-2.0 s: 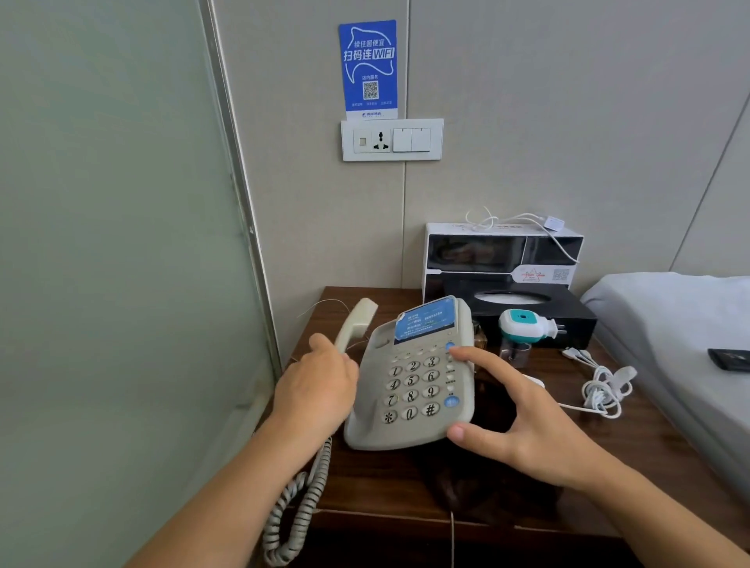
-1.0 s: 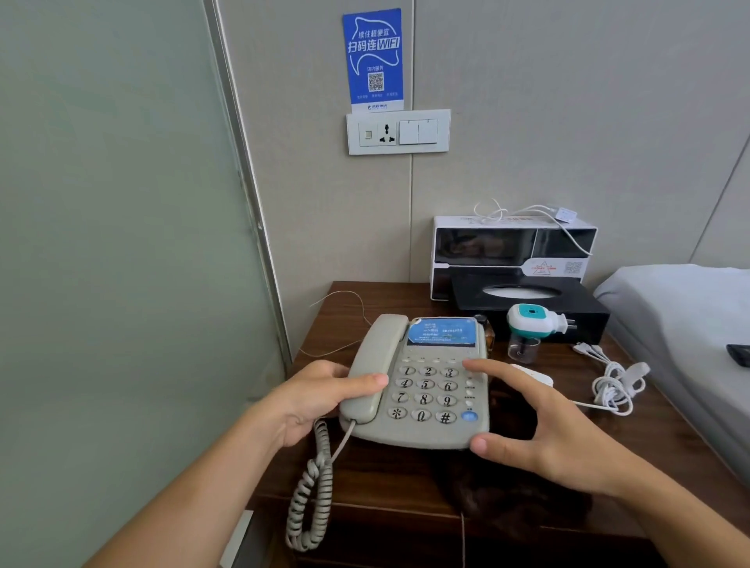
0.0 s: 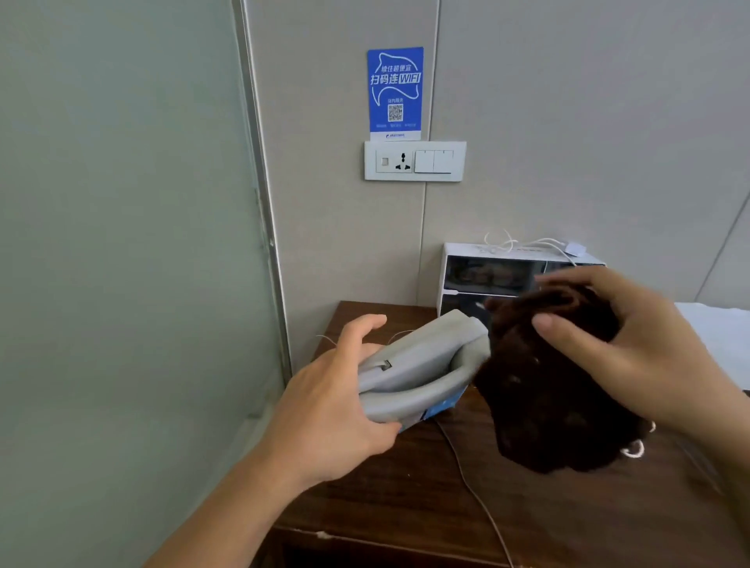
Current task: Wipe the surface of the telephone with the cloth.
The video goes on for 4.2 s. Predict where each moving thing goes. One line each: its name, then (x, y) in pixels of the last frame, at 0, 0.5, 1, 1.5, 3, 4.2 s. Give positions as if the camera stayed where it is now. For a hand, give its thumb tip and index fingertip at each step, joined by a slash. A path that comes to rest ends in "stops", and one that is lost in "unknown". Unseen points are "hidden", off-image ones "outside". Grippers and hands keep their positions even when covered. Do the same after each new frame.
grey corded telephone: (420, 372) (409, 392) (398, 398) (419, 379) (410, 384) (415, 369)
dark brown cloth: (553, 384) (437, 351) (438, 387) (495, 394) (534, 461) (603, 403)
left hand: (409, 427)/(389, 312) (414, 437)/(403, 326) (415, 435)/(398, 326) (419, 435)/(405, 328) (366, 445)/(391, 354) (359, 412)/(389, 317)
right hand: (535, 326)/(534, 286) (431, 354)/(421, 319) (424, 384)/(398, 362) (463, 332)/(453, 323) (504, 394)/(492, 389) (572, 339)/(564, 329)

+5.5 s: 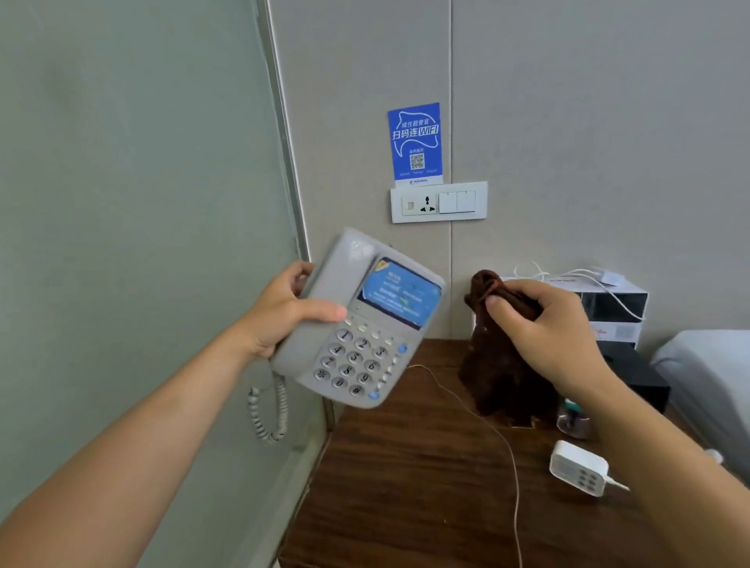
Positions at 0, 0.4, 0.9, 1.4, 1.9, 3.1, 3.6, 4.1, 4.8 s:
grey corded telephone: (361, 319) (356, 205) (401, 329) (410, 352) (410, 357) (405, 356) (403, 348) (407, 355) (407, 355)
dark brown cloth: (506, 357) (493, 340) (496, 343) (481, 376) (463, 419) (447, 424) (445, 408) (509, 463) (463, 433)
left hand: (338, 319)/(327, 282) (343, 213)/(317, 182) (393, 335)/(378, 299) (404, 333)/(398, 341) (408, 332)/(402, 350) (385, 334)/(368, 353) (337, 355)/(361, 346) (431, 564)/outside (326, 357)/(326, 386)
right hand: (492, 299)/(484, 290) (486, 290)/(478, 284) (478, 292)/(472, 294) (454, 328)/(451, 327) (426, 377)/(424, 349) (408, 404)/(386, 342) (414, 384)/(428, 353) (461, 416)/(467, 398) (415, 391)/(433, 392)

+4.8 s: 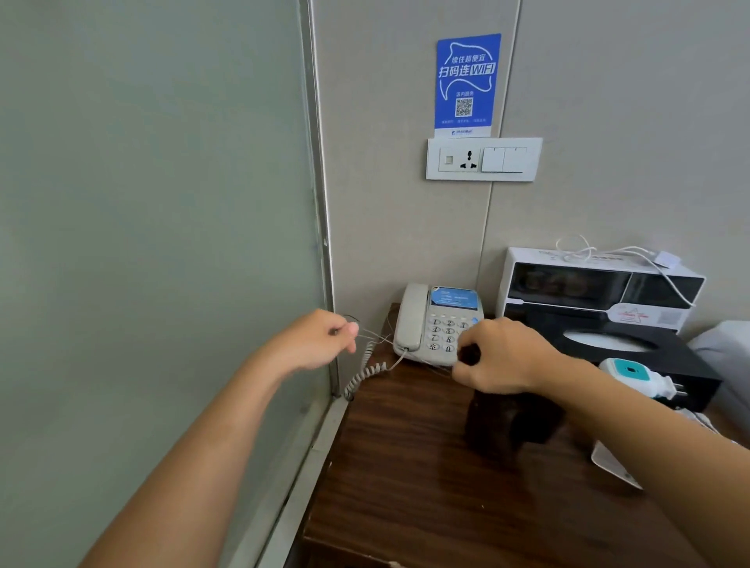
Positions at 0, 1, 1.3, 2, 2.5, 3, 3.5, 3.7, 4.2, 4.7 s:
grey corded telephone: (438, 324) (429, 309) (430, 307) (427, 310) (433, 313) (442, 325) stops
dark brown cloth: (506, 416) (469, 380) (467, 376) (471, 365) (468, 378) (492, 382) (544, 420) (553, 458) (489, 439) (413, 409)
left hand: (353, 322)/(351, 353) (385, 352)/(391, 341) (391, 350)/(408, 338) (379, 352)/(371, 358) (375, 321)/(370, 336) (357, 317)/(353, 328) (362, 394)/(346, 404) (342, 393)/(331, 405) (327, 345)/(337, 351) (360, 373)/(358, 369)
right hand: (454, 367)/(472, 369) (417, 364)/(392, 306) (419, 354)/(399, 296) (425, 343)/(414, 282) (421, 359)/(412, 300) (446, 346)/(453, 296) (498, 362)/(498, 317) (495, 395)/(494, 365) (435, 374)/(448, 379) (412, 359)/(422, 362)

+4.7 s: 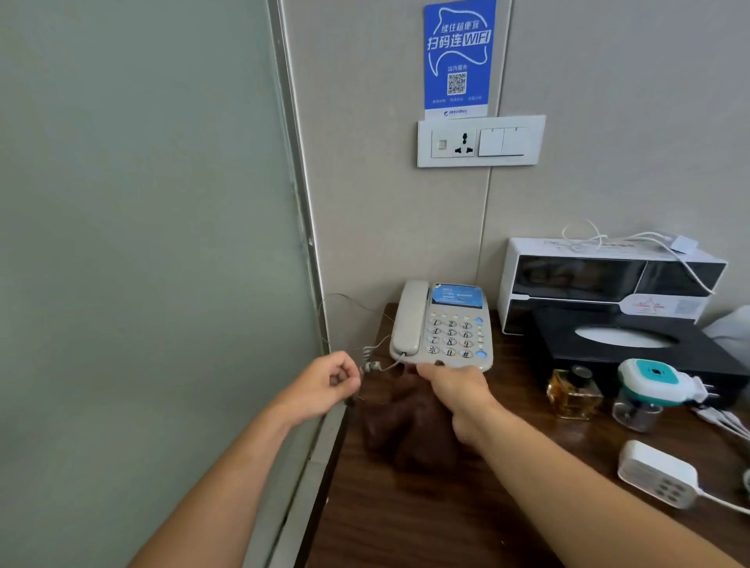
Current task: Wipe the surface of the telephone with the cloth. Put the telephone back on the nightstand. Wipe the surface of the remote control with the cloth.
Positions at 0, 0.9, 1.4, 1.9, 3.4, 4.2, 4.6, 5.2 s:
grey corded telephone: (442, 327) (452, 311) (460, 316) (459, 332) (447, 328) stops
dark brown cloth: (416, 424) (451, 407) (474, 411) (477, 431) (491, 442) outside outside outside
left hand: (356, 385)/(353, 382) (305, 389)/(304, 391) (313, 293)/(315, 289) (389, 326)/(397, 315) (458, 356)/(449, 293) outside outside outside
right hand: (412, 368)/(423, 370) (451, 343)/(466, 318) (467, 345)/(478, 325) (459, 374)/(470, 361) (476, 364)/(489, 346) outside outside outside

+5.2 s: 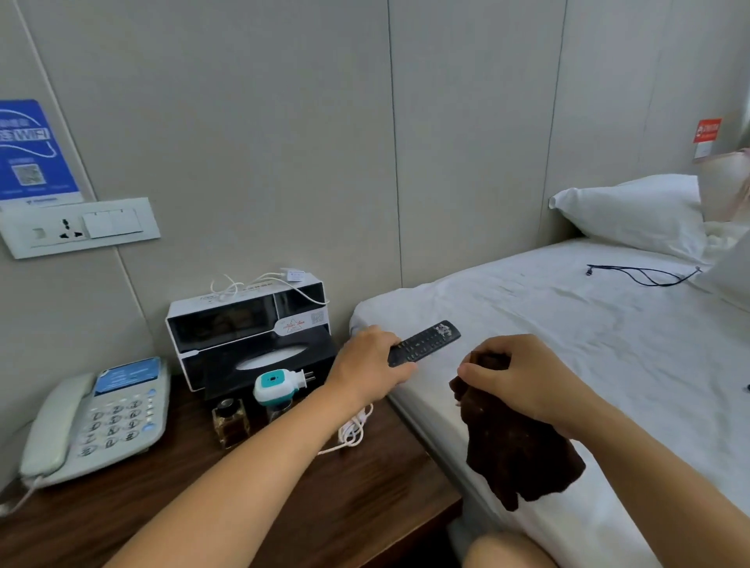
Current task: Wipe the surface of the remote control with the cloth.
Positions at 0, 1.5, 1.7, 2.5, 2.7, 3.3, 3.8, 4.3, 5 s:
dark brown cloth: (516, 443) (251, 489) (249, 478) (191, 456) (177, 471) (189, 488) (211, 462) (222, 452) (177, 481)
black remote control: (416, 345) (156, 531) (166, 527) (156, 508) (157, 521) (163, 534) (170, 498) (155, 492) (143, 502)
left hand: (415, 363)/(399, 360) (146, 513)/(155, 461) (154, 525)/(158, 466) (146, 507)/(147, 477) (155, 513)/(150, 488) (160, 545)/(153, 506) (162, 539)/(156, 519) (146, 520)/(139, 480) (150, 531)/(137, 472)
right hand: (461, 370)/(466, 378) (236, 404)/(252, 390) (227, 390)/(252, 384) (181, 456)/(169, 411) (167, 496)/(158, 454) (173, 511)/(159, 473) (193, 477)/(182, 442) (201, 459)/(194, 419) (168, 513)/(153, 468)

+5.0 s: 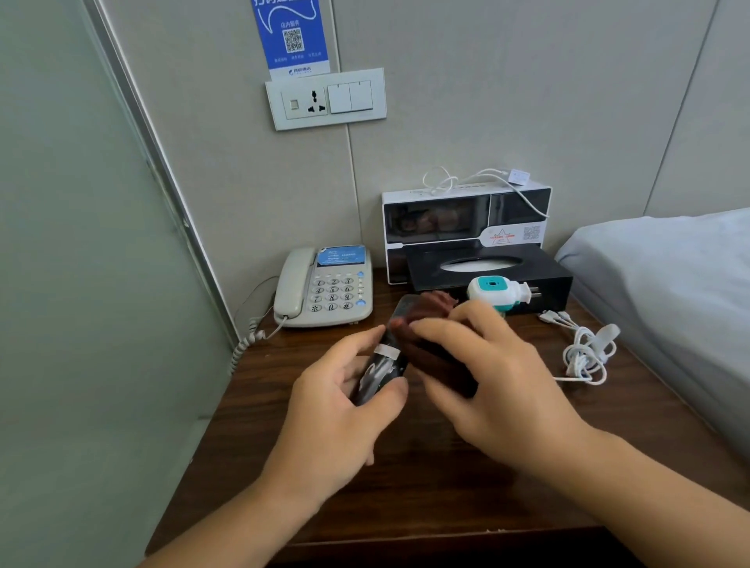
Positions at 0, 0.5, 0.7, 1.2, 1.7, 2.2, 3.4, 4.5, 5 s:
dark brown cloth: (434, 349) (459, 322) (438, 343) (431, 347) (450, 335) (452, 323) (437, 351) (441, 336) (420, 361)
black remote control: (383, 361) (389, 353) (388, 367) (384, 364) (387, 383) (397, 386) (401, 404) (399, 403) (394, 412)
left hand: (403, 388)/(393, 329) (405, 392)/(392, 330) (407, 398)/(396, 338) (408, 385)/(401, 337) (391, 372)/(393, 299) (419, 401)/(407, 311) (432, 426)/(418, 327) (430, 424)/(416, 323) (425, 417)/(421, 325)
right hand: (423, 376)/(412, 329) (445, 332)/(439, 287) (430, 362)/(416, 318) (422, 371)/(407, 324) (435, 345)/(426, 298) (437, 337)/(422, 293) (451, 391)/(424, 357) (435, 358)/(413, 318) (426, 394)/(393, 360)

